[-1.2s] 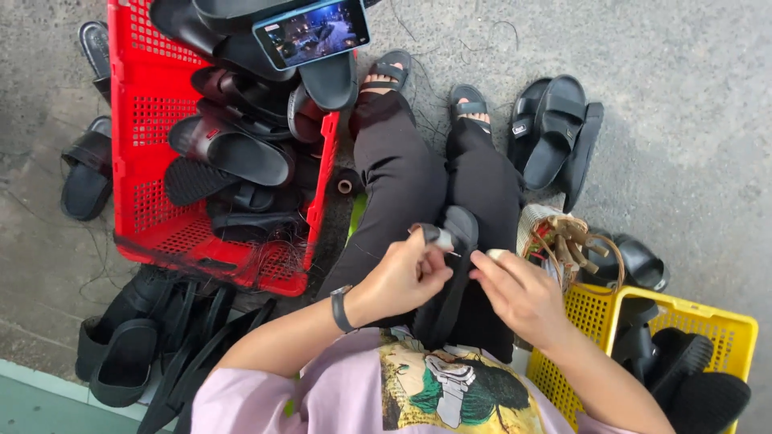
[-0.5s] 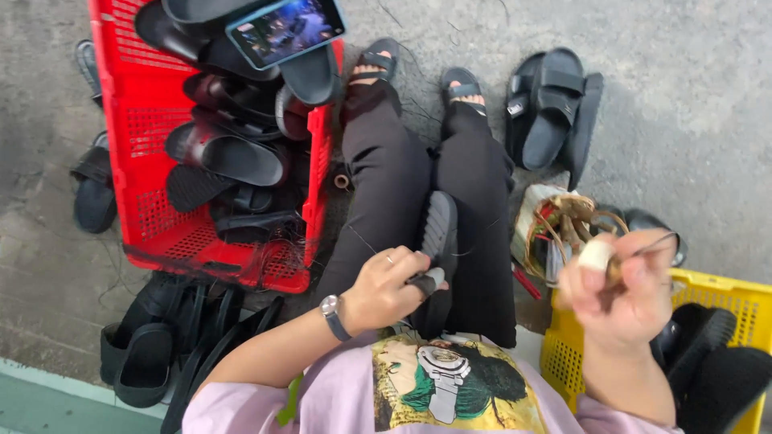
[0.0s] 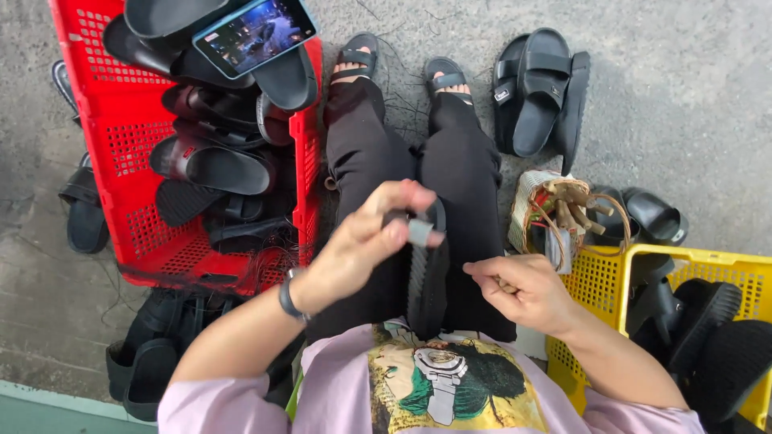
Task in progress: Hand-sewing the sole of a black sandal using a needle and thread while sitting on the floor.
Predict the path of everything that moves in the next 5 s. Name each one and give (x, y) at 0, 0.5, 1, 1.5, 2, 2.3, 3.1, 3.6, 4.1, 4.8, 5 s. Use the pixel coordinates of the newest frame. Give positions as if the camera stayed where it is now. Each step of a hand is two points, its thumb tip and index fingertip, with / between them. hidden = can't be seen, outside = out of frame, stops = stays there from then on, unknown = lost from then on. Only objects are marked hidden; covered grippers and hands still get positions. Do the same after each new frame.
sewing awl with wooden handle: (497, 283) (476, 248) (471, 245) (469, 243) (499, 242) (474, 255) (487, 259) (471, 232) (457, 231) (461, 237) (529, 206)
thin black thread: (432, 239) (324, 155) (369, 198) (416, 243) (459, 240) (349, 244) hidden hidden hidden (423, 238) (470, 233)
left hand: (418, 234)/(420, 246) (349, 157)/(332, 161) (433, 258)/(413, 230) (431, 275)/(407, 271) (444, 257)/(420, 252) (435, 282)/(418, 287) (429, 164)/(439, 205) (387, 210)/(370, 189) (432, 256)/(414, 226) (423, 255)/(416, 235) (445, 254)/(426, 242)
right hand: (481, 272)/(466, 273) (475, 252)/(453, 228) (481, 250)/(446, 233) (453, 254)/(447, 230) (506, 260)/(470, 237) (480, 269)/(463, 256) (466, 247)/(452, 247) (478, 234)/(450, 221) (462, 239)/(442, 226) (465, 245)/(447, 229) (541, 233)/(485, 222)

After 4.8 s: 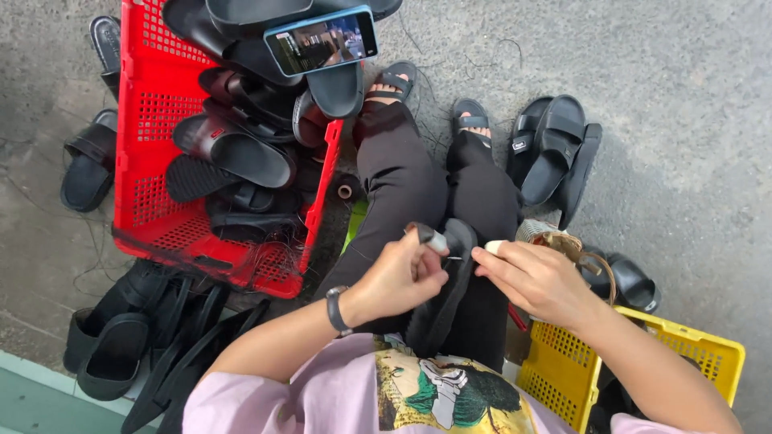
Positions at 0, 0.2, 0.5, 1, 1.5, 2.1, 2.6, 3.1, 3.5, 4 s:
sewing awl with wooden handle: (485, 262) (550, 246) (492, 270) (499, 292) (502, 266) (496, 276) (528, 289) (486, 279) (493, 278) (483, 273)
thin black thread: (446, 257) (492, 260) (384, 246) hidden hidden hidden hidden hidden hidden hidden
left hand: (443, 272)/(440, 253) (467, 275)/(451, 261) (459, 284)/(440, 295) (447, 278)/(415, 268) (491, 120)/(499, 149) (463, 284)/(467, 245) (453, 295)/(454, 242) (461, 293)/(448, 257) (460, 293)/(459, 237) (461, 296)/(459, 239)
right hand: (486, 271)/(474, 252) (556, 272)/(507, 252) (495, 281)/(483, 268) (485, 296)/(487, 260) (489, 256)/(478, 254) (491, 281)/(481, 254) (524, 303)/(513, 283) (492, 287)/(471, 267) (498, 288)/(470, 264) (482, 280)/(459, 256)

